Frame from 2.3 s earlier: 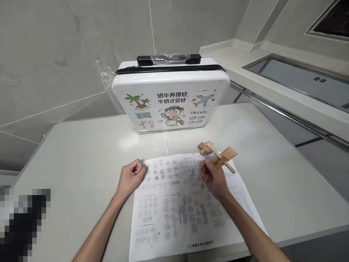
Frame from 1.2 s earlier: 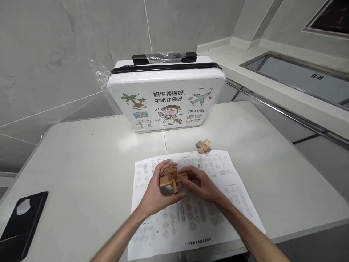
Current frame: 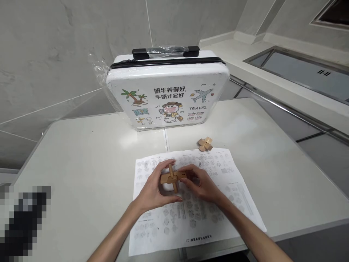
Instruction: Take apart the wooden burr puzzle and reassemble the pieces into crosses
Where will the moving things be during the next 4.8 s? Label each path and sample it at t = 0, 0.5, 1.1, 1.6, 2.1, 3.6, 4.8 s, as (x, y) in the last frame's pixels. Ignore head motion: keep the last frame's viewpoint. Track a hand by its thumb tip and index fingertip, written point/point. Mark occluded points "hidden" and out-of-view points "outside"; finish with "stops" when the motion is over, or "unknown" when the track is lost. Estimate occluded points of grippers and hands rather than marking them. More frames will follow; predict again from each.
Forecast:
flat wooden piece with oval slot: (173, 178) (175, 179) (177, 177) (175, 179) (174, 177) (180, 181) (186, 163)
flat notched wooden piece: (173, 178) (174, 176) (175, 178) (173, 177) (172, 176) (174, 182) (146, 158)
flat notched wooden piece: (173, 178) (173, 178) (177, 178) (175, 177) (176, 175) (179, 182) (182, 162)
left hand: (182, 200)/(174, 162) (180, 197)/(175, 162) (182, 194)/(174, 162) (182, 193)/(175, 163) (180, 190)/(174, 164) (189, 199)/(183, 165) (147, 158)/(144, 165)
right hand: (182, 179)/(178, 172) (183, 181)/(179, 174) (187, 173)/(185, 175) (185, 176)/(187, 181) (184, 174)/(180, 175) (184, 177)/(191, 188) (192, 164)/(193, 175)

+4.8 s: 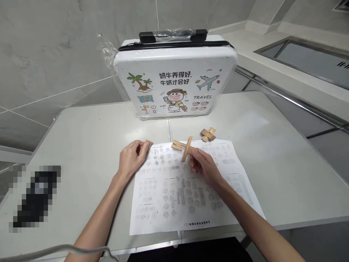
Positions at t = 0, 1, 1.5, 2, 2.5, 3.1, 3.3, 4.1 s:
flat wooden piece with oval slot: (187, 149) (178, 163) (180, 171) (192, 171) (181, 161) (175, 163) (174, 164) (163, 164)
flat notched wooden piece: (147, 145) (141, 153) stops
flat notched wooden piece: (182, 148) (175, 162) (175, 167) (177, 166) (158, 155) (162, 162) (163, 162) (157, 164)
left hand: (148, 144)/(145, 151) (170, 161)/(173, 158) (170, 163)/(172, 161) (166, 159)/(170, 159) (158, 155)/(156, 157) (163, 163)/(158, 168) (163, 163)/(157, 169) (165, 167)/(161, 151)
right hand: (192, 150)/(193, 162) (184, 164)/(185, 173) (188, 169)/(180, 166) (193, 166)/(190, 165) (179, 157)/(181, 152) (175, 156)/(174, 153) (175, 157)/(174, 153) (171, 161)/(166, 161)

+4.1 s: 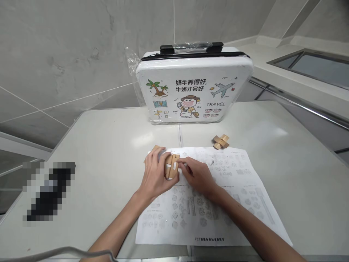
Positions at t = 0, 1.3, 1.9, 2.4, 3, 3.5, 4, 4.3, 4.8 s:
flat wooden piece with oval slot: (174, 167) (167, 158) (169, 155) stops
flat notched wooden piece: (168, 166) (160, 160) (162, 160) (162, 160) (162, 156) stops
small pale wooden burr puzzle: (221, 142) (221, 142) (220, 141) (220, 141) (189, 167) (182, 180) (183, 178) (180, 177) (181, 182)
left hand: (176, 171)/(172, 154) (171, 170)/(172, 147) (172, 167)/(170, 145) (174, 169)/(171, 146) (185, 186)/(179, 158) (186, 194)/(185, 167) (188, 198)/(185, 163) (186, 190)/(182, 164) (185, 193)/(183, 168)
right hand: (183, 165)/(177, 164) (201, 160)/(197, 162) (215, 145)/(218, 143) (216, 142)/(220, 139) (204, 171)/(199, 173) (191, 178)/(187, 178) (188, 181)/(189, 178) (191, 179)/(189, 171) (189, 179)/(187, 181)

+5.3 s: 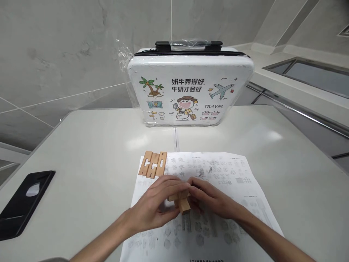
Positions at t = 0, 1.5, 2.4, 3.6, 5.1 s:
small pale wooden burr puzzle: (181, 200) (194, 169) (181, 183) (177, 185) (160, 200)
left hand: (175, 205)/(190, 186) (176, 195)/(177, 172) (181, 196)/(178, 195) (167, 192)/(156, 203) (168, 201)/(171, 199)
right hand: (188, 188)/(192, 200) (204, 169)/(200, 176) (192, 185)/(188, 187) (187, 192)/(194, 194) (187, 190)/(187, 193)

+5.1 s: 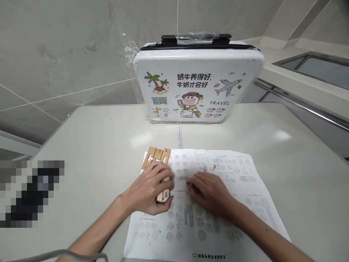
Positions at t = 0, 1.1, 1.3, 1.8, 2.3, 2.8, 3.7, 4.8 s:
flat wooden piece with oval slot: (166, 156) (166, 156) (166, 156) (166, 156) (166, 156) (166, 159) (165, 160) (226, 250)
flat notched wooden piece: (158, 156) (158, 156) (158, 156) (158, 156) (158, 156) (160, 158) (157, 163) (213, 250)
left hand: (171, 196)/(174, 193) (141, 145)/(141, 149) (142, 145)/(142, 149) (145, 146)/(144, 150) (155, 154)/(156, 152) (162, 164)/(170, 155) (166, 177)/(170, 149) outside/(233, 222)
right hand: (189, 186)/(189, 189) (190, 182)/(190, 187) (190, 183)/(189, 188) (190, 183)/(189, 187) (190, 183)/(189, 188) (190, 182)/(189, 187) (190, 182)/(189, 187) (202, 162)/(201, 169)

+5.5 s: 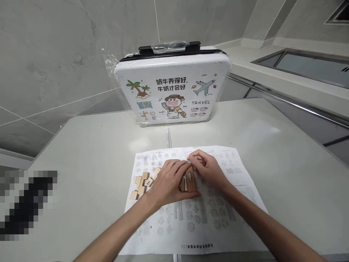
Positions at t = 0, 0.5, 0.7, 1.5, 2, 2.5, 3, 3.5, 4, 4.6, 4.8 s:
flat wooden piece with oval slot: (191, 179) (190, 175) (189, 175) (190, 165) (194, 160) (198, 162) (192, 167) (192, 170) (186, 176) (178, 172) (178, 172)
flat notched wooden piece: hidden (172, 179) (171, 179) (173, 171) (173, 170) (171, 173) (172, 173) (171, 174) (171, 174) (172, 181) (172, 181)
flat notched wooden piece: (183, 183) (180, 177) (180, 176) (181, 177) (186, 178) (188, 177) (184, 175) (183, 177) (184, 177) (179, 177) (179, 176)
left hand: (200, 196)/(196, 164) (187, 195)/(181, 164) (184, 193)/(178, 166) (180, 183)/(179, 176) (180, 182)/(181, 183) (176, 178)/(180, 188) (174, 174)/(176, 186) (177, 177)/(181, 189) (178, 179)/(187, 180) (174, 181)/(184, 178) (174, 180)/(183, 177)
right hand: (189, 157)/(190, 163) (187, 177)/(185, 164) (188, 197)/(180, 162) (186, 178)/(188, 151) (192, 170)/(192, 146) (212, 173)/(189, 151) (198, 186)/(187, 155) (199, 192)/(185, 158) (197, 192)/(180, 163) (182, 177)/(167, 172) (183, 174)/(173, 173)

